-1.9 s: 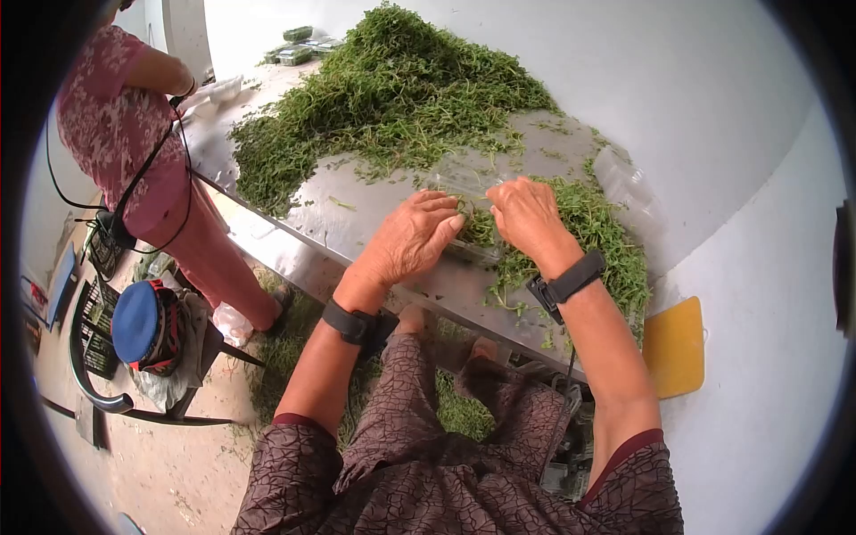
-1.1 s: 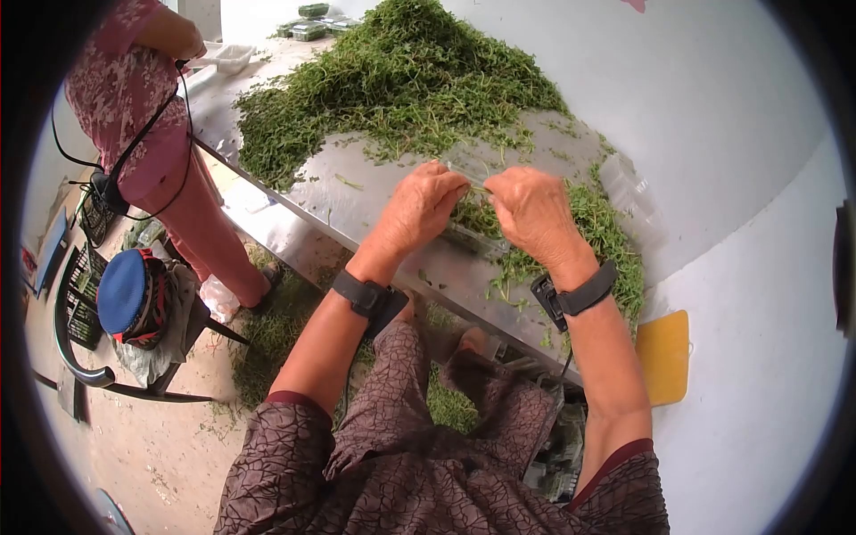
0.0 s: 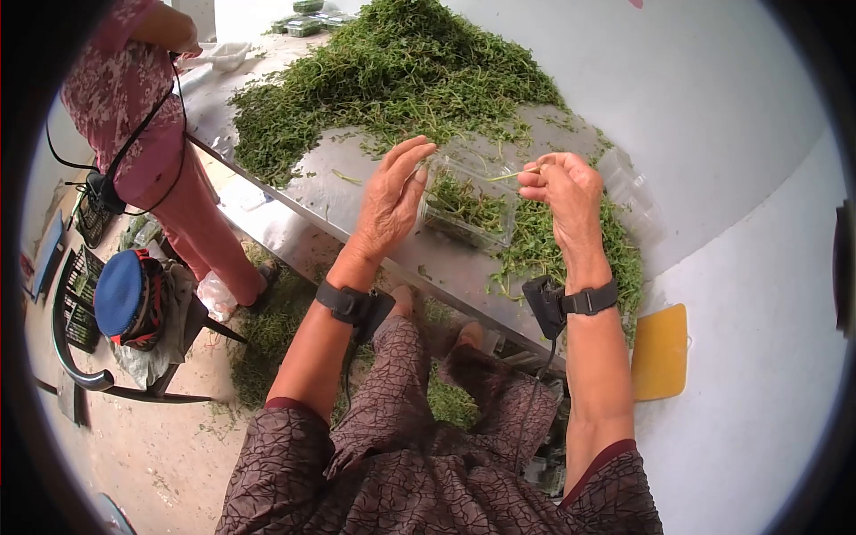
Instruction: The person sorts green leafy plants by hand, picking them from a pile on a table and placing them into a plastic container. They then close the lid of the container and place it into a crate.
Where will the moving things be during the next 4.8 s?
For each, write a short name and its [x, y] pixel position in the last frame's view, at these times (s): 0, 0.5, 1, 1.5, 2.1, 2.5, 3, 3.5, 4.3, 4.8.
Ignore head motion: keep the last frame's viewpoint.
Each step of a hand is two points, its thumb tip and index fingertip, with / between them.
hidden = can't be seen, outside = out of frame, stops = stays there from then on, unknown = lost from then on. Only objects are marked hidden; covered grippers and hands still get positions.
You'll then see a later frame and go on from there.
thin pale green stem: [506, 175] [486, 192] hidden hidden [471, 317] [465, 348] [524, 359] [505, 324] hidden hidden
left hand: [425, 169]/[435, 147] [403, 198]/[411, 175] [411, 198]/[416, 188] [437, 249]/[451, 239] [444, 314]/[465, 292] [452, 356]/[455, 349] [498, 370]/[493, 371] [495, 316]/[506, 325] [469, 222]/[470, 210] [467, 175]/[471, 170]
right hand: [545, 166]/[532, 163] [511, 197]/[500, 190] [512, 219]/[504, 207] [499, 279]/[509, 246] [483, 330]/[483, 320] [476, 362]/[478, 362] [533, 351]/[520, 351] [524, 330]/[517, 318] [528, 316]/[528, 311] [527, 319]/[526, 314]

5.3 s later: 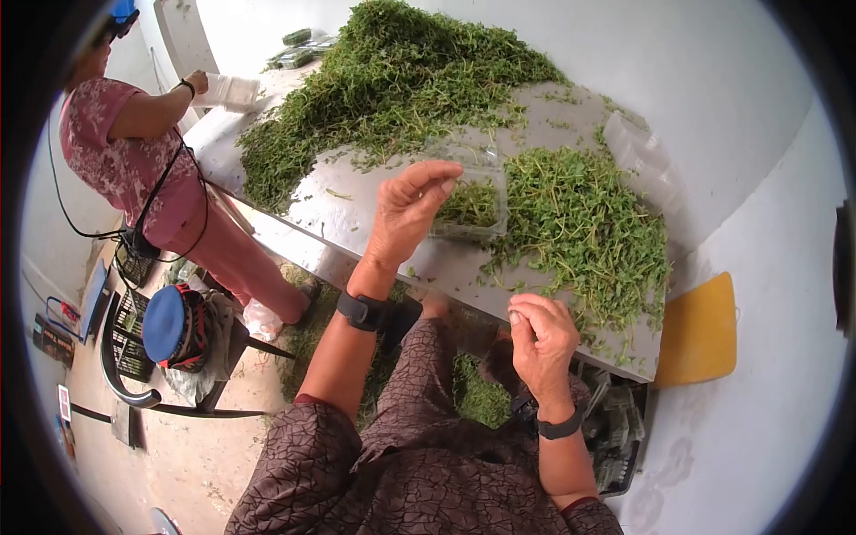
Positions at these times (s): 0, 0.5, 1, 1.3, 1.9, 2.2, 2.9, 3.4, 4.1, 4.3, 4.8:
clear plastic clamshell container: [468, 194] [468, 194] [468, 194] [468, 194] [447, 206] [448, 208] stops
leafy green sprigs: hidden hidden hidden hidden hidden hidden hidden hidden hidden [616, 205] [637, 199]
left hand: [447, 184]/[459, 173] [442, 212]/[453, 192] [442, 221]/[444, 197] [415, 230]/[423, 205] [423, 264]/[427, 235] [445, 275]/[450, 244] [439, 268]/[433, 235] [409, 235]/[400, 203] [393, 215]/[390, 198] stops
right hand: [517, 313]/[517, 307] [516, 316]/[514, 310] [516, 318]/[513, 310] [515, 316]/[512, 309] [515, 317]/[511, 311] [514, 316]/[511, 309] [517, 315]/[512, 307] [586, 284]/[583, 269] [605, 208]/[615, 204] [625, 206]/[624, 209] [656, 196]/[650, 192]

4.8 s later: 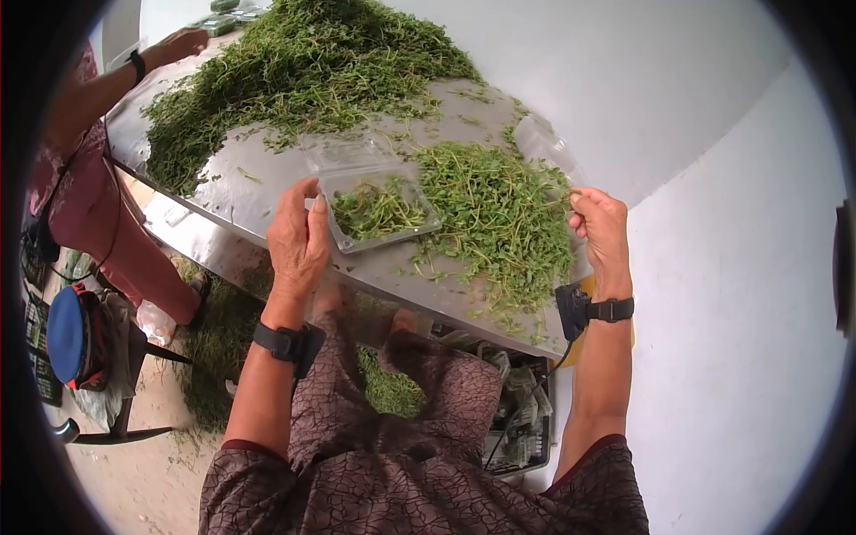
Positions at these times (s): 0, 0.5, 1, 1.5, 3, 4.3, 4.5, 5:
leafy green sprigs: [556, 197] [418, 166] [380, 201] hidden hidden hidden hidden hidden
left hand: [318, 199]/[312, 180] [321, 201]/[315, 181] [319, 202]/[316, 181] [317, 200]/[320, 178] [321, 200]/[322, 180] [326, 205]/[323, 180] [319, 211]/[324, 186] [347, 255]/[353, 240]
right hand: [572, 196]/[566, 191] [466, 167]/[455, 161] [477, 201]/[473, 191] [546, 251]/[544, 240] [550, 247]/[545, 247] [449, 228]/[449, 216] [441, 247]/[440, 231] [456, 253]/[449, 238]

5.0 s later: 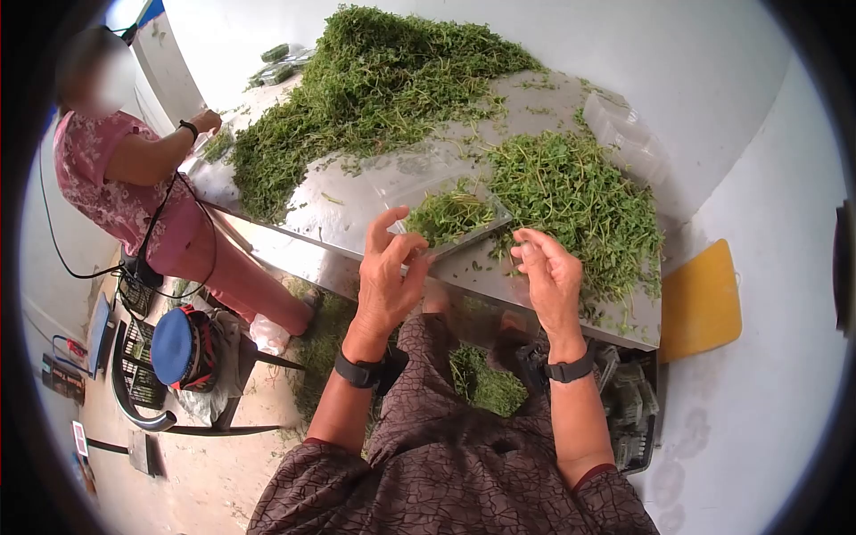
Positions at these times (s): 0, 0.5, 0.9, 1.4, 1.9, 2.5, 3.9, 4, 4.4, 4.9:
clear plastic clamshell container: [441, 207] [464, 258] [492, 303] [502, 320] [476, 327] [482, 331] [480, 325] [478, 325] [481, 331] [489, 325]
left hand: [421, 256]/[421, 242] [419, 321]/[425, 314] [446, 373]/[452, 367] [481, 364]/[441, 291] [449, 350]/[441, 304] [453, 355]/[445, 312] [431, 308]/[451, 308] [428, 305]/[453, 305] [442, 308]/[465, 310] [474, 325]/[468, 299]
right hand: [524, 243]/[519, 230] [529, 265]/[525, 239] [538, 322]/[535, 285] [541, 346]/[549, 310] [524, 360]/[544, 314] [527, 350]/[533, 327] [518, 343]/[522, 318] [510, 346]/[513, 318] [502, 353]/[511, 348] [515, 336]/[526, 333]

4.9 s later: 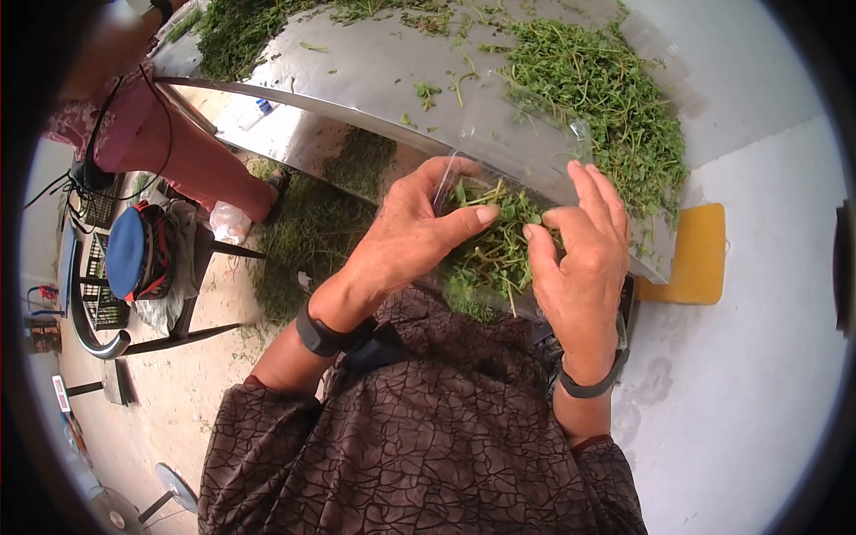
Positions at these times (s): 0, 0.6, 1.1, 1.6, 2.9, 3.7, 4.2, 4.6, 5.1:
clear plastic clamshell container: [504, 211] [496, 183] [462, 84] [462, 53] stops
small bunch of leafy greens: hidden hidden hidden hidden hidden [566, 129] [568, 132] [588, 111] [465, 51]
left hand: [490, 207]/[481, 175] [457, 170]/[454, 152] [352, 56]/[399, 64] [393, 99]/[364, 53] [552, 131]/[581, 108] [561, 115]/[565, 108] [561, 130]/[568, 113] [576, 97]/[581, 93] [443, 23]/[449, 9]
right hand: [537, 231]/[552, 229] [537, 226]/[584, 176] [511, 125]/[534, 99] [503, 103]/[529, 76] [652, 207]/[658, 194] [648, 208]/[648, 200] stops

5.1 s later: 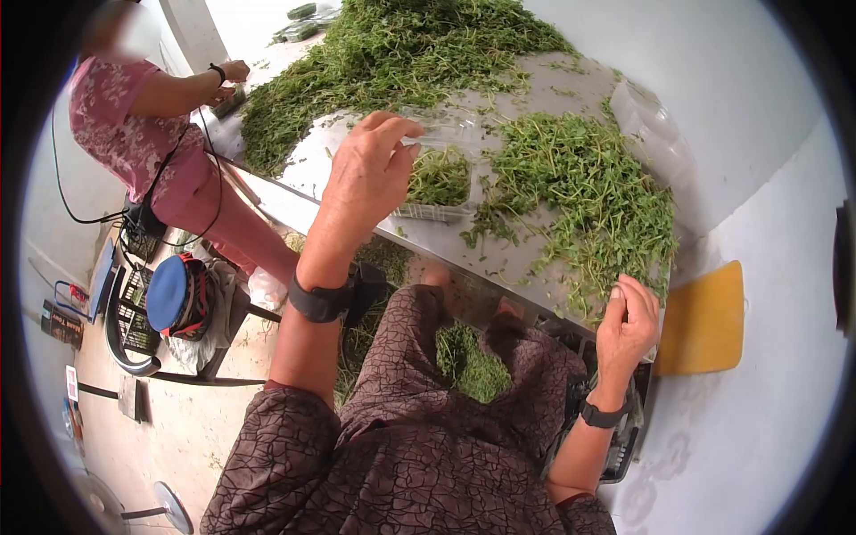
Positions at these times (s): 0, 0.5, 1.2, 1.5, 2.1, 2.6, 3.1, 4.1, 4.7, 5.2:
small bunch of leafy greens: hidden hidden hidden [590, 256] [506, 150] [455, 179] hidden hidden hidden hidden
small bunch of leafy greens: hidden hidden hidden hidden hidden hidden [527, 182] [434, 132] [414, 173] hidden
left hand: [415, 148]/[420, 133] [547, 243]/[561, 227] [572, 231]/[578, 223] [576, 262]/[587, 242] [476, 157]/[481, 153] [447, 174]/[457, 158] [525, 225]/[545, 199] [424, 129]/[428, 114] [354, 181]/[355, 168] [367, 184]/[372, 176]

